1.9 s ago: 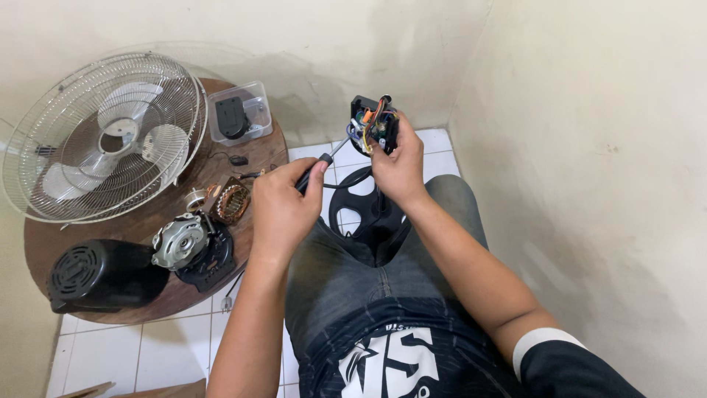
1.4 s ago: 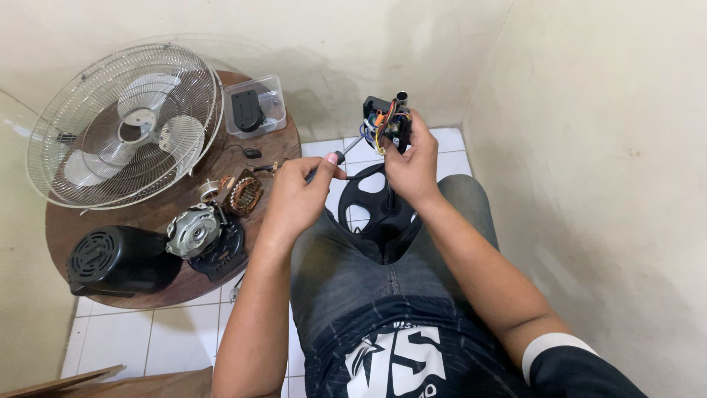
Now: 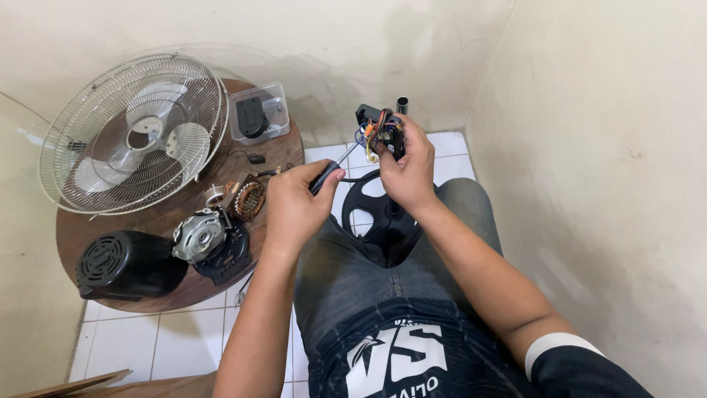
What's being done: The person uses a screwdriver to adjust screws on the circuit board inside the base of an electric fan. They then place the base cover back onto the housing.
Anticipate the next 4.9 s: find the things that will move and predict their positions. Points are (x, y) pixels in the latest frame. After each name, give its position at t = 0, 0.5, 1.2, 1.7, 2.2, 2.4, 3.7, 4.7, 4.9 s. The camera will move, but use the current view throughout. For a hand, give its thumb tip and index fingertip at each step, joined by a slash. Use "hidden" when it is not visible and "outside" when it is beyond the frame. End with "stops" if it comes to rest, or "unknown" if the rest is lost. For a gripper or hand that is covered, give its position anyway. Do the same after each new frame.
black-handled screwdriver: (333, 167) (334, 169) (328, 168) (341, 164) (333, 165) (339, 166) (320, 174) (337, 168) (340, 170)
left hand: (341, 172)/(331, 163) (339, 163)/(339, 175) (329, 160)/(321, 173) (351, 169)/(332, 174) (339, 160)/(332, 169) (348, 168)/(334, 169) (331, 173)/(318, 175) (345, 174)/(337, 157) (347, 171)/(337, 172)
right hand: (383, 144)/(386, 116) (379, 143)/(385, 116) (379, 146)/(380, 117) (382, 140)/(383, 117) (381, 147)/(383, 120) (381, 146)/(382, 120) (365, 147)/(363, 125) (376, 140)/(376, 119) (378, 146)/(378, 125)

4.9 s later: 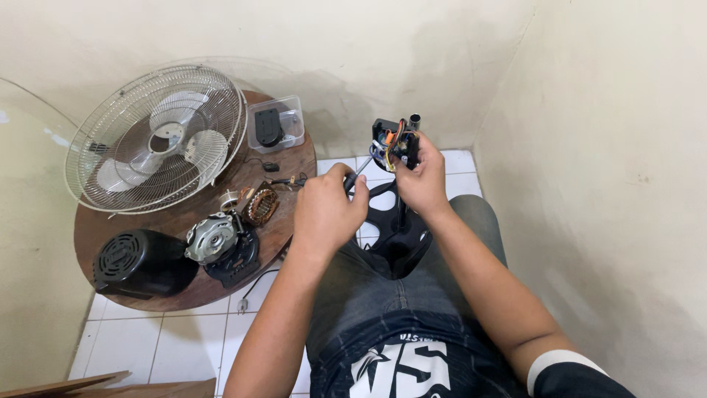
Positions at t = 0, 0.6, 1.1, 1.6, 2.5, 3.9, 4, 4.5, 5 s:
left hand: (361, 179)/(350, 179) (372, 177)/(362, 176) (363, 179)/(357, 182) (369, 177)/(362, 168) (372, 182)/(355, 188) (367, 176)/(362, 180) (367, 179)/(357, 181) (367, 176)/(369, 178) (368, 189)/(359, 189)

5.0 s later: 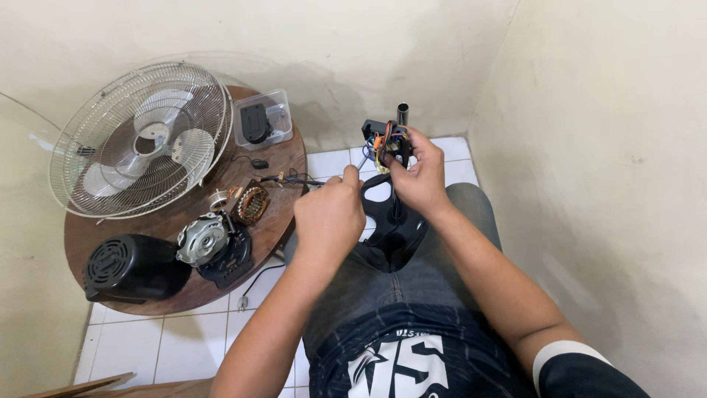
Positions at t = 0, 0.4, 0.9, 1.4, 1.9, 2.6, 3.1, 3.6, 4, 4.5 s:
black-handled screwdriver: (355, 175) (358, 172) (346, 173) (343, 165) (351, 159) (355, 159) (351, 155) (355, 165) stops
black fan control housing with circuit board and wires: (387, 145) (391, 138) (390, 141) (390, 128) (391, 123) (392, 126) (396, 125) (397, 129) stops
left hand: (359, 185)/(350, 184) (360, 185)/(353, 168) (343, 173)/(347, 177) (348, 168)/(339, 166) (356, 165)/(348, 154) (360, 164)/(358, 154) (345, 171)/(353, 145) (359, 171)/(352, 165) stops
right hand: (386, 155)/(387, 131) (388, 151)/(388, 132) (387, 153)/(388, 133) (386, 140)/(388, 117) (385, 133)/(388, 114) (390, 138)/(390, 117) (391, 134)/(392, 115) (382, 136)/(392, 111) (382, 137)/(392, 118) (386, 138)/(394, 118)

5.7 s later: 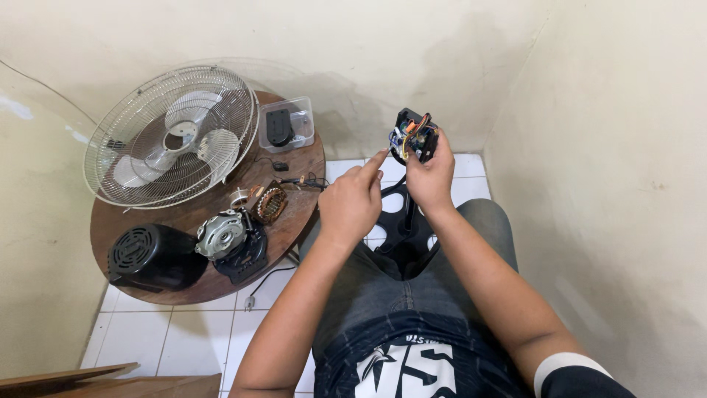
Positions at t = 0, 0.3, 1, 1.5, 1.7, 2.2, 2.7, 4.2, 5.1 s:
left hand: (381, 175)/(385, 148) (385, 170)/(389, 148) (383, 173)/(385, 155) (383, 169)/(386, 150) (383, 168)/(385, 148) (383, 170)/(384, 151) (383, 171)/(383, 151) (384, 179)/(378, 162) (382, 176)/(380, 163)

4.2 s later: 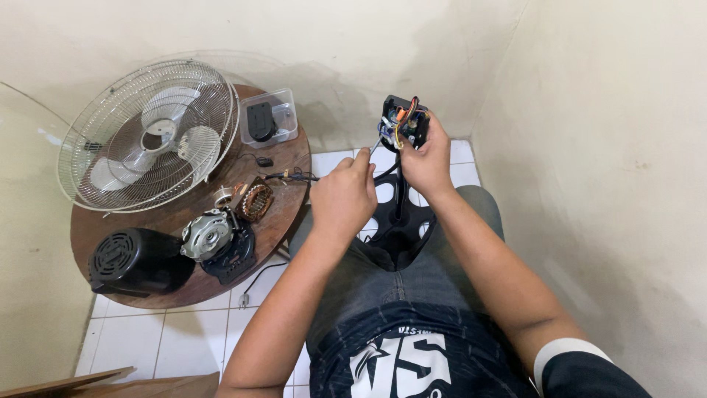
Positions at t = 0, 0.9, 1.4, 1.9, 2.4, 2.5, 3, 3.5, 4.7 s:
black-handled screwdriver: (363, 159) (362, 164) (363, 160) (362, 163) (371, 166) (375, 168) (385, 166) (379, 170) (375, 171)
black fan control housing with circuit board and wires: (403, 123) (398, 126) (394, 128) (396, 124) (407, 120) (407, 121) (399, 125) (396, 129) (390, 132)
left hand: (370, 170)/(364, 154) (368, 167)/(366, 154) (357, 182)/(363, 142) (368, 170)/(368, 138) (376, 173)/(378, 145) (383, 171)/(384, 138) (387, 176)/(388, 148) (378, 175)/(385, 159) (375, 174)/(383, 157)
right hand: (398, 133)/(402, 114) (396, 139)/(397, 116) (389, 138)/(391, 120) (392, 137)/(394, 116) (396, 131)/(411, 107) (395, 132)/(410, 108) (413, 132)/(399, 109) (414, 126)/(394, 109) (404, 130)/(404, 108)

